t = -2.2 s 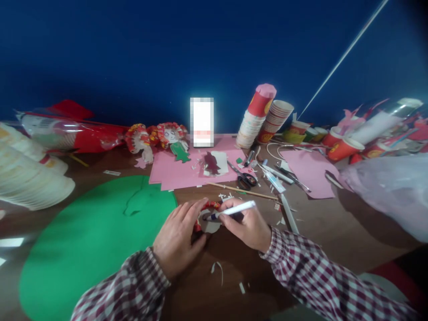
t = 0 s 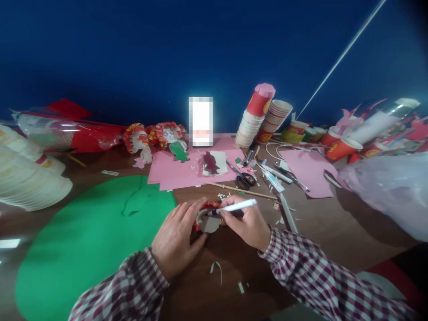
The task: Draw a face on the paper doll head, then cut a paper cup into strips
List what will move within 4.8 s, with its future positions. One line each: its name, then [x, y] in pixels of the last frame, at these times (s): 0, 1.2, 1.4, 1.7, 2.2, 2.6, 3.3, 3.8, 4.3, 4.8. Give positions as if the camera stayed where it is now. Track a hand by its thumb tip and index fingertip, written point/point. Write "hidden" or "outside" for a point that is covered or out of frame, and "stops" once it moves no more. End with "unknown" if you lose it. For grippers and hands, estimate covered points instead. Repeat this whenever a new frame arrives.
white marker pen: [235, 207] [243, 203] [243, 202] [242, 203] [240, 202] stops
right hand: [223, 212]/[221, 211] [228, 207]/[228, 207] [229, 206]/[231, 208] [228, 208]/[228, 208] [227, 208]/[227, 208] [225, 208]/[226, 208] stops

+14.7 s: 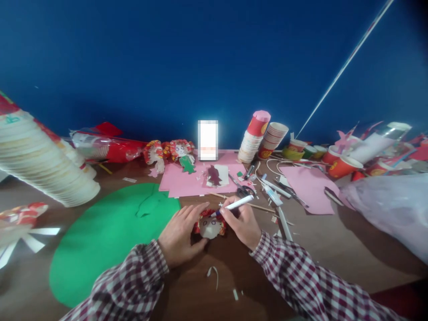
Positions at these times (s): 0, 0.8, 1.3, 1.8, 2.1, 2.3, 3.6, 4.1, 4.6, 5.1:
white marker pen: [236, 204] [231, 211] [230, 211] [231, 210] [231, 209] [236, 206] stops

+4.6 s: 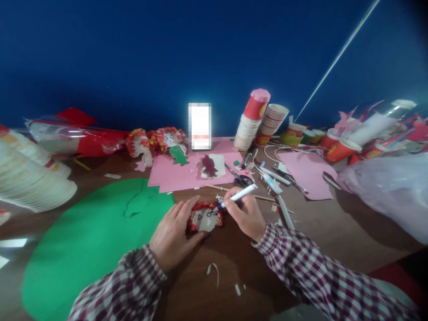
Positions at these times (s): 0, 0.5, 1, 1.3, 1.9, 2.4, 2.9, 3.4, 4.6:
white marker pen: [239, 195] [237, 197] [235, 198] [236, 197] [235, 198] [232, 201] [230, 203] [229, 204] [238, 197]
right hand: [225, 200]/[226, 205] [224, 203]/[224, 206] [223, 203]/[223, 207] [223, 203]/[223, 205] [223, 204]/[222, 206] [219, 206]/[219, 208] [216, 209]/[216, 210] [216, 209]/[216, 210] [226, 200]/[225, 202]

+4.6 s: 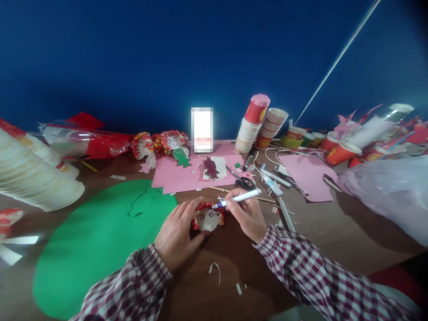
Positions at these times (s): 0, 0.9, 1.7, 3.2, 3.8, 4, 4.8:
white marker pen: [239, 198] [235, 208] [235, 209] [234, 209] [234, 209] [234, 209] [237, 206]
right hand: [228, 200]/[227, 203] [223, 212]/[222, 215] [221, 214]/[221, 216] [221, 215]/[220, 216] [221, 216]/[220, 218] [221, 216]/[221, 218] [226, 211]/[225, 214]

